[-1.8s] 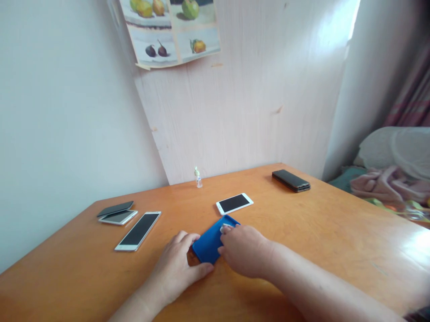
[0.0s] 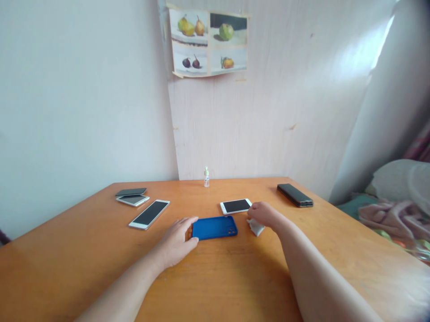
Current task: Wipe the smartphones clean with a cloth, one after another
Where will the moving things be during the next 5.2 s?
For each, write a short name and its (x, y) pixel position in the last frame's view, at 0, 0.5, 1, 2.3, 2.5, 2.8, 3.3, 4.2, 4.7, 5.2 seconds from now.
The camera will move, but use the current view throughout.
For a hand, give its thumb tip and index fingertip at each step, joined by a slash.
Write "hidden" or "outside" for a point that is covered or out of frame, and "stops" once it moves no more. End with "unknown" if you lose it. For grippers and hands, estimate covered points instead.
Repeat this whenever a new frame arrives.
blue phone case: (214, 228) (213, 228) (213, 228) (213, 228) (213, 228) (213, 228) (215, 230) (224, 235) (231, 241) (228, 237)
small white smartphone: (236, 207) (236, 207) (238, 205) (230, 211) (232, 217) (237, 203) (242, 194) (223, 214) (224, 224) (227, 226)
left hand: (197, 238)/(199, 219) (210, 214)/(206, 201) (237, 215)/(232, 203) (224, 207)/(223, 207) (227, 211)/(225, 209) (218, 196)/(212, 201) (210, 226)/(209, 215) (207, 214)/(208, 215) (208, 216)/(211, 215) (212, 218)/(216, 221)
right hand: (251, 215)/(253, 218) (263, 193)/(260, 196) (264, 188)/(260, 190) (240, 204)/(242, 218) (238, 212)/(234, 220) (241, 197)/(237, 206) (247, 188)/(239, 200) (226, 216)/(231, 210) (224, 228)/(232, 224) (226, 231)/(234, 226)

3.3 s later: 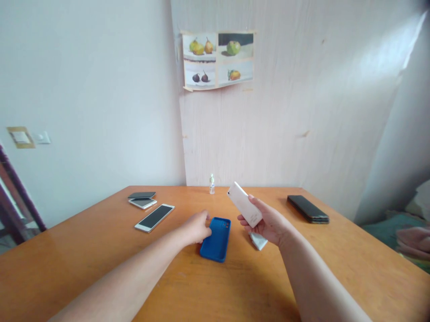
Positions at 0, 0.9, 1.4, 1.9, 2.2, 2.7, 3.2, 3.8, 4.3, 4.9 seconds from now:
blue phone case: (216, 239) (225, 245) (231, 253) (228, 249) (225, 247) (223, 244) (232, 245) (230, 243) (231, 243) (224, 240)
small white smartphone: (245, 204) (224, 223) (225, 233) (228, 236) (229, 235) (229, 235) (234, 238) (232, 238) (233, 238) (227, 234)
left hand: (211, 235)/(211, 222) (209, 222)/(209, 223) (209, 224)/(213, 223) (213, 226)/(217, 230) (215, 229)/(215, 233) (216, 230)/(216, 231) (222, 233)/(216, 228) (223, 240)/(217, 229) (213, 223)/(213, 229) (214, 224)/(214, 228)
right hand: (249, 197)/(241, 209) (225, 226)/(233, 219) (223, 238)/(232, 234) (226, 242)/(235, 237) (226, 245)/(235, 240) (225, 247)/(232, 239) (246, 235)/(253, 235) (247, 246)/(250, 239) (237, 231)/(243, 222) (226, 245)/(232, 222)

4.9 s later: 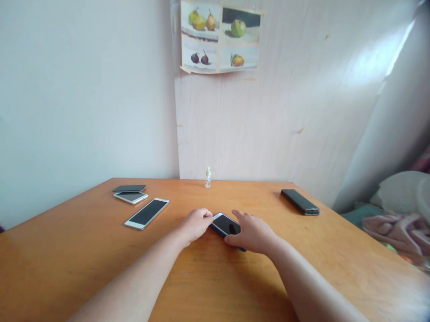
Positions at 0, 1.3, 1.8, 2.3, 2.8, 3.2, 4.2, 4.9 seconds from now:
blue phone case: (225, 234) (236, 230) (240, 225) (237, 225) (216, 207) (221, 201) (219, 207) (265, 195)
small white smartphone: (228, 228) (236, 229) (240, 224) (237, 224) (217, 206) (221, 199) (221, 206) (270, 194)
left hand: (214, 218)/(214, 223) (223, 203)/(227, 207) (227, 210)/(228, 212) (226, 211)/(227, 207) (208, 198)/(208, 197) (217, 210)/(217, 205) (225, 214)/(222, 215) (231, 225)/(228, 221)
right hand: (229, 240)/(233, 216) (232, 202)/(228, 205) (240, 198)/(241, 205) (239, 199)/(235, 203) (222, 218)/(222, 221) (227, 211)/(225, 214) (221, 222)/(233, 202) unknown

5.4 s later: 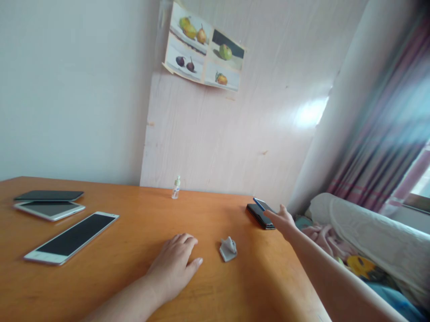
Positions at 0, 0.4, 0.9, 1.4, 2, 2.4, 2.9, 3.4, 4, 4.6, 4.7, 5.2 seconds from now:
blue phone case: (265, 207) (261, 210) (259, 212) (259, 213) (261, 218) stops
small gray cloth: (228, 250) (228, 250) (228, 250) (228, 250) (228, 250) (228, 250) (224, 253) (223, 252) (222, 246) (224, 241) (225, 237) (207, 236)
small white smartphone: (265, 206) (263, 208) (260, 210) (260, 211) (262, 214) stops
large white smartphone: (75, 237) (75, 237) (75, 237) (75, 237) (75, 237) (75, 237) (75, 237) (84, 239) (179, 248) (178, 254) (178, 254) (185, 253)
left hand: (198, 259)/(199, 247) (198, 260)/(198, 251) (199, 260)/(198, 250) (199, 259)/(198, 250) (200, 261)/(199, 250) (188, 248)/(186, 238) (120, 228)/(106, 221) (116, 230)/(101, 224) (190, 256)/(183, 237) (186, 230)/(178, 224) (181, 229)/(173, 226) (179, 275)/(184, 248)
right hand: (265, 211)/(280, 206) (262, 212)/(276, 205) (261, 217)/(273, 209) (259, 216)/(274, 208) (265, 210)/(261, 213) (221, 233)/(224, 240) (219, 249)/(223, 252) (220, 247)/(221, 251) (220, 249)/(221, 250) (224, 238)/(223, 243) (224, 237)/(223, 242) (210, 235)/(206, 236)

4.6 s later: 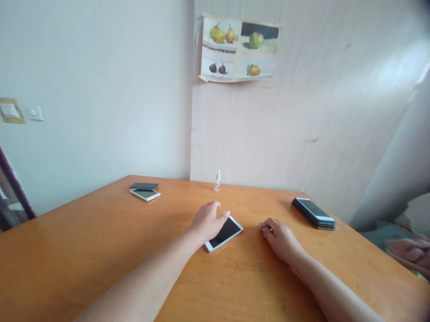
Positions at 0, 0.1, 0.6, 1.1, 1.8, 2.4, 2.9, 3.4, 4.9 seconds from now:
small gray cloth: (265, 229) (266, 226) (249, 221) (237, 228) (234, 226) (231, 225) (230, 224) (224, 224) (231, 235)
large white smartphone: (224, 233) (224, 233) (229, 233) (230, 232) (233, 232) stops
left hand: (228, 214)/(221, 209) (224, 213)/(217, 210) (225, 248)/(227, 228) (221, 251)/(221, 229) (224, 250)/(222, 226) (222, 250)/(223, 225) (224, 251)/(223, 223) (224, 251)/(221, 217) (225, 250)/(224, 226)
right hand: (265, 227)/(264, 231) (265, 226)/(264, 230) (250, 221)/(247, 222) (239, 235)/(232, 231) (223, 248)/(215, 236) (233, 233)/(228, 226) (231, 232)/(225, 226) (226, 235)/(220, 227) (237, 251)/(229, 237)

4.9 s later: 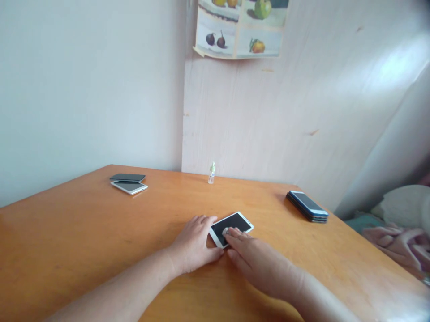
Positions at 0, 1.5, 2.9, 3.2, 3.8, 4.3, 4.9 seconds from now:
small gray cloth: (226, 232) hidden hidden (236, 212) (241, 217) (245, 222) (242, 225)
left hand: (220, 249)/(219, 222) (217, 249)/(218, 218) (220, 253)/(217, 213) (220, 254)/(215, 213) (218, 250)/(218, 216) (218, 247)/(220, 224) (217, 244)/(219, 223)
right hand: (233, 250)/(224, 234) (215, 245)/(203, 235) (220, 247)/(212, 230) (233, 226)/(232, 215) (236, 235)/(236, 222) (246, 244)/(239, 229) (242, 252)/(241, 243)

